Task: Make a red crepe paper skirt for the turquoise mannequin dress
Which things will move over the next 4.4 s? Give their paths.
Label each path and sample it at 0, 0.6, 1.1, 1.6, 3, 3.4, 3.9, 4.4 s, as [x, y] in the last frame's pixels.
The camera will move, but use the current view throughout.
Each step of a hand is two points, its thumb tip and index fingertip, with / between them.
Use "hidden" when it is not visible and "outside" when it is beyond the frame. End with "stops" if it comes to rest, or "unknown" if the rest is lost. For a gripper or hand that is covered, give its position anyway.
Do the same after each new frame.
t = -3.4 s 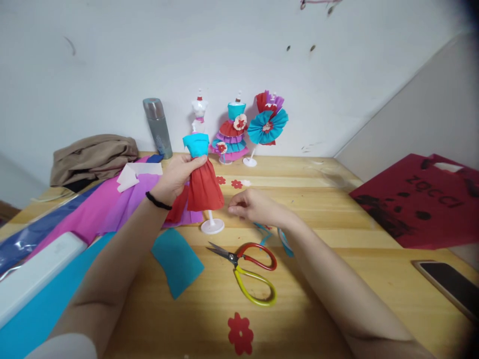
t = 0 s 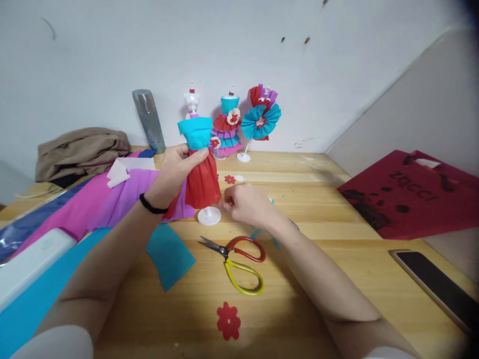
small mannequin with turquoise top and red skirt: [201, 172] [205, 174] [210, 174] [207, 174] [216, 175] [223, 182] [229, 182] [229, 182]
left hand: [212, 150]/[205, 159] [219, 156]/[207, 166] [219, 169]/[220, 165] [216, 166]/[215, 163] unknown
right hand: [221, 201]/[228, 208] [226, 191]/[228, 198] [220, 184]/[215, 168] [214, 187]/[214, 185] [227, 176]/[229, 175] [223, 178]/[227, 173] [232, 174]/[225, 173] [259, 166]/[260, 151]

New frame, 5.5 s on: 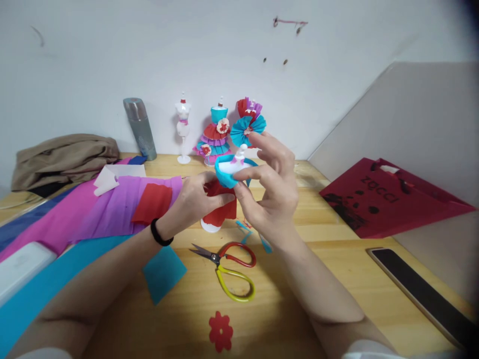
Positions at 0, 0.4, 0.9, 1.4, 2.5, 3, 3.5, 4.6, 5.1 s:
small mannequin with turquoise top and red skirt: [223, 193] [224, 192] [222, 191] [222, 191] [222, 192] [221, 192] [219, 189] [210, 188] [199, 179]
left hand: [235, 195]/[228, 187] [233, 194]/[224, 187] [229, 192]/[227, 180] [230, 192]/[229, 182] [231, 192]/[229, 183] [231, 193]/[227, 184] [230, 190]/[227, 178] [216, 170]/[215, 179] unknown
right hand: [237, 182]/[234, 182] [237, 177]/[239, 179] [246, 176]/[242, 172] [235, 177]/[235, 173] [232, 174]/[227, 177] [232, 172]/[230, 176] [250, 165]/[244, 166] [237, 173]/[233, 170] [227, 192]/[229, 196]

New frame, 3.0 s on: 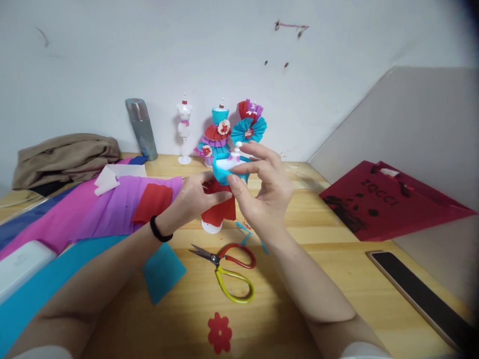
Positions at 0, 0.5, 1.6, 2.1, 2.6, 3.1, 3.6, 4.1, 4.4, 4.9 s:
small mannequin with turquoise top and red skirt: [222, 192] [220, 190] [210, 190] [197, 179] [188, 171] [182, 165] [181, 201] [180, 216] [181, 221] [183, 225]
left hand: [231, 193]/[227, 184] [230, 191]/[227, 179] [217, 171]/[215, 180] unknown
right hand: [232, 172]/[231, 176] [250, 166]/[245, 167] [237, 173]/[234, 171] [227, 193]/[229, 197] [232, 190]/[233, 192] [230, 225]/[236, 230] [229, 202]/[232, 211] [220, 223]/[221, 223] [224, 219]/[225, 223] [222, 211]/[227, 218]

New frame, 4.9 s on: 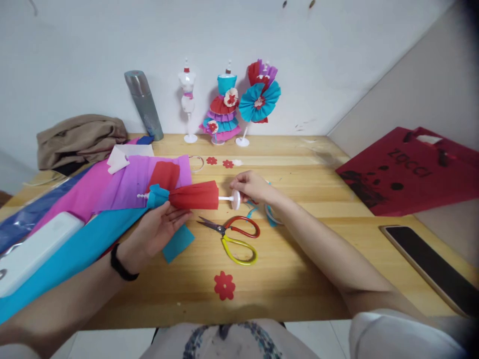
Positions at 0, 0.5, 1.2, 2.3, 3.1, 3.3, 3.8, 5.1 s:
small mannequin with turquoise top and red skirt: [189, 196] [199, 188] stops
thin roll of white tape: [275, 214] [283, 207] [269, 138] [252, 106] [291, 85] [292, 94] hidden [228, 122]
white strip of tape backing: [258, 183] [258, 183] [236, 166] [232, 144] [240, 142] [267, 198] hidden hidden
left hand: [171, 203]/[179, 198] [180, 215]/[190, 214] [225, 131]/[231, 133] [227, 146]/[224, 147] [239, 151]/[237, 163] [260, 195]/[264, 193] [239, 156]/[235, 163] unknown
right hand: [228, 187]/[233, 193] [269, 207]/[279, 209] [273, 156]/[279, 161] [264, 133]/[269, 139] [311, 112]/[306, 122] [312, 114]/[311, 121] [275, 133]/[271, 142] [233, 166]/[231, 164]

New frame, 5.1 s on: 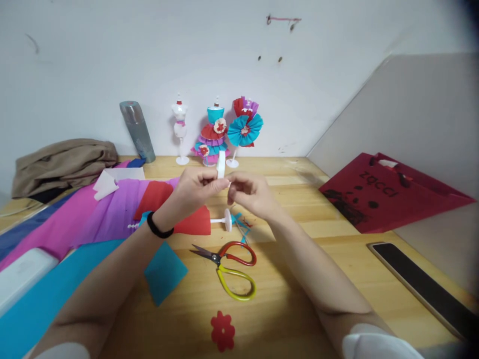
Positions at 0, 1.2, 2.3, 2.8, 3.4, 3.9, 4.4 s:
thin roll of white tape: [222, 167] [231, 178] [221, 175] [229, 175] [228, 178] [231, 180] [226, 179]
right hand: [226, 193]/[224, 191] [228, 175]/[232, 186] [227, 187]/[221, 189] [237, 174]/[243, 180] [237, 178]/[241, 181] [244, 176]/[243, 182] [236, 186]/[229, 189]

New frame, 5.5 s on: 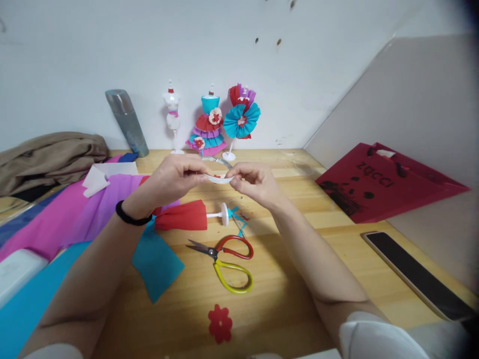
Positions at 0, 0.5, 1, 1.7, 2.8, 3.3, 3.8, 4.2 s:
thin roll of white tape: [219, 173] [218, 170] [214, 159] [215, 168] [160, 118] [170, 118] [173, 116] [192, 123]
scissors with red and yellow handles: [223, 258] [223, 258] [223, 258] [223, 258] [223, 258] [223, 262] [227, 241] [232, 211]
left hand: [210, 176]/[208, 185] [212, 177]/[211, 186] [209, 169]/[209, 178] [204, 171]/[202, 177] [149, 117]/[160, 130] [159, 122]/[165, 131] [162, 127]/[160, 127] [181, 132]/[179, 137]
right hand: [229, 183]/[227, 184] [234, 182]/[228, 182] [231, 169]/[233, 169] [242, 171]/[246, 171] [236, 177]/[240, 179] [235, 271]/[226, 262] unknown

